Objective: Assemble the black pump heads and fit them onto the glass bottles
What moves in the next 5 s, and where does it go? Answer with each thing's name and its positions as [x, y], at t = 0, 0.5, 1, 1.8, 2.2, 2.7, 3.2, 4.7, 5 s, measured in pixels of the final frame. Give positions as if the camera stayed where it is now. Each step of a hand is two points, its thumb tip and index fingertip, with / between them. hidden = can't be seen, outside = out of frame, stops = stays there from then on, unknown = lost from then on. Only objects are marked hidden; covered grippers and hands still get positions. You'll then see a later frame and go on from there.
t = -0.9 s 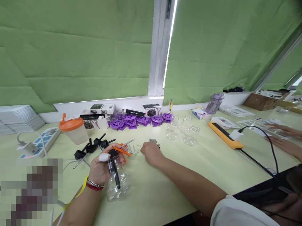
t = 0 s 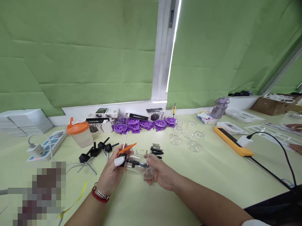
black pump head with metal spout: [123, 159] [125, 162] [126, 164] [125, 165] [119, 161] [120, 158] [121, 158] [134, 165] [133, 167]
clear glass bottle: [143, 167] [145, 162] [144, 163] [143, 164] [150, 161] [184, 151] [182, 145] stops
orange trigger lever: [128, 148] [127, 149] [128, 149] [128, 150] [123, 147] [120, 144] [121, 143] [138, 182] [140, 183]
black pump tube: [141, 164] [143, 161] [143, 162] [143, 164] [137, 158] [136, 149] [138, 150] [148, 166] [145, 165]
left hand: [125, 155]/[127, 146] [128, 152]/[130, 158] [129, 153]/[129, 157] [127, 150]/[127, 162] [120, 149]/[117, 160] [120, 150]/[121, 159] [120, 149]/[122, 158] [140, 167]/[136, 164] [139, 168]/[136, 167]
right hand: [147, 158]/[144, 160] [149, 169]/[150, 145] [153, 157]/[148, 150] [155, 171]/[148, 161] [165, 168]/[157, 163] [180, 158]/[188, 147] [179, 153]/[189, 141] [149, 167]/[146, 171] [147, 166]/[143, 166]

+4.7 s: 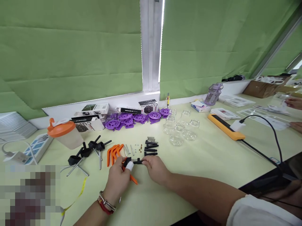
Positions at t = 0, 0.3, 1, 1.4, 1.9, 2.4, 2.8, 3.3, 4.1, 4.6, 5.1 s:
black pump head with metal spout: [127, 163] [127, 164] [125, 163] [124, 162] [124, 162] [124, 162] [124, 161] [124, 161] [126, 165] [119, 168] [119, 168]
orange trigger lever: [133, 180] [134, 180] [133, 178] [132, 177] [132, 176] [131, 176] [132, 176] [131, 176] [135, 174] [114, 172] [114, 172]
black pump tube: [142, 162] [140, 161] [137, 159] [136, 159] [136, 159] [137, 158] [137, 158] [138, 158] [152, 157] [156, 160] [153, 157]
right hand: [144, 162]/[141, 167] [142, 162]/[138, 162] [139, 160]/[137, 158] [139, 160]/[136, 158] [139, 159]/[136, 158] [139, 160]/[136, 158] [139, 159]/[136, 158] [140, 159]/[137, 156] [154, 157]/[154, 158] [151, 160]/[152, 160] [154, 149]/[156, 153]

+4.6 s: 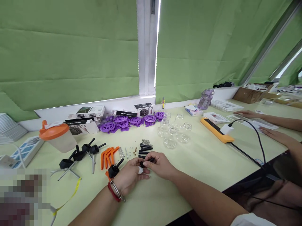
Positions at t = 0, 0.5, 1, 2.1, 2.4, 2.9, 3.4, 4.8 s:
black pump tube: [149, 162] [147, 159] [144, 158] [145, 163] stops
small metal spring: hidden hidden [137, 158] [139, 157] [147, 141] [146, 141] [144, 140] [145, 137]
left hand: [145, 171]/[148, 161] [143, 166]/[144, 159] [135, 162]/[138, 158] [134, 162]/[137, 156] [135, 162]/[137, 156] [135, 163]/[137, 156] stops
right hand: [144, 163]/[146, 162] [148, 151]/[150, 156] [148, 156]/[152, 156] [142, 157]/[138, 157] [147, 142]/[146, 143] [148, 140]/[145, 141] [144, 140]/[147, 140] [146, 142]/[144, 137]

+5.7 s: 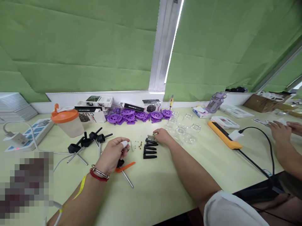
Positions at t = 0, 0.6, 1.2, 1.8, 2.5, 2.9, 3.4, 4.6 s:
black pump head with metal spout: [120, 164] [119, 161] [120, 161] [119, 161] [130, 164] [130, 167] [133, 169] [136, 168]
orange trigger lever: [126, 167] [128, 167] [128, 167] [128, 171] [133, 176] [130, 180] [131, 180] [134, 180]
thin metal piston rod: hidden hidden hidden hidden [124, 160] [124, 161] [118, 157] [126, 145]
left hand: [128, 144]/[130, 142] [121, 164]/[115, 163] [117, 166]/[117, 163] [121, 166]/[118, 163] [122, 162]/[126, 159] [124, 165]/[128, 163] [111, 158]/[115, 155] [122, 145]/[124, 148]
right hand: [155, 136]/[153, 133] [145, 138]/[143, 140] [139, 142]/[136, 142] [135, 141]/[134, 143] [136, 164]/[134, 162] [134, 171]/[132, 159] [136, 172]/[131, 162] [139, 172]/[133, 163]

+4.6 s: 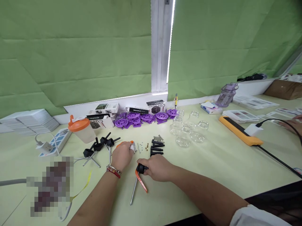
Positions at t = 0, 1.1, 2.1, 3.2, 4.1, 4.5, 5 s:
black pump head with metal spout: [141, 168] [149, 145] [158, 136] [156, 139] [147, 146] [99, 140] [99, 140]
orange trigger lever: [141, 181] [134, 161] [121, 150] hidden [123, 151] stops
left hand: [129, 147]/[131, 150] [127, 161]/[126, 166] [115, 148]/[116, 150] [130, 144]/[125, 145] [140, 156]/[144, 153] [101, 146]/[104, 145] [105, 148]/[105, 148]
right hand: [146, 172]/[140, 164] [152, 149]/[150, 140] [159, 141]/[158, 132] [157, 143]/[156, 134] [150, 150]/[148, 140] [150, 150]/[148, 136] [143, 162]/[141, 159]

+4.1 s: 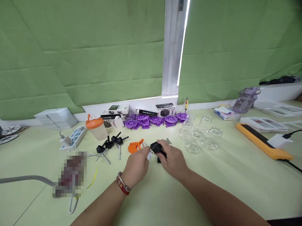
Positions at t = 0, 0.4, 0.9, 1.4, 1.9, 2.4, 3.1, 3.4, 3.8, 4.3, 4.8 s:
black pump head with metal spout: [155, 148] [111, 138] stops
black pump head with metal spout: [119, 141] [119, 141] [119, 141] [119, 141] [120, 142] [120, 137] [134, 146] [133, 152] [127, 148] [128, 149] [133, 161]
left hand: [148, 157]/[152, 155] [112, 144]/[114, 143] [116, 146]/[116, 146] [123, 146]/[121, 146] [124, 150]/[121, 146] [122, 147]/[119, 140] [144, 150]/[139, 145] [140, 152]/[138, 143] [135, 146]/[132, 143] [136, 146]/[134, 144] [140, 155]/[139, 158]
right hand: [158, 152]/[156, 142] [158, 152]/[156, 138] [151, 163]/[148, 160] [142, 175]/[148, 175] [144, 168]/[148, 170] [144, 168]/[148, 170] [153, 149]/[151, 153] [153, 146]/[151, 152] [155, 150]/[156, 152] [157, 152]/[155, 153] [161, 156]/[163, 155]

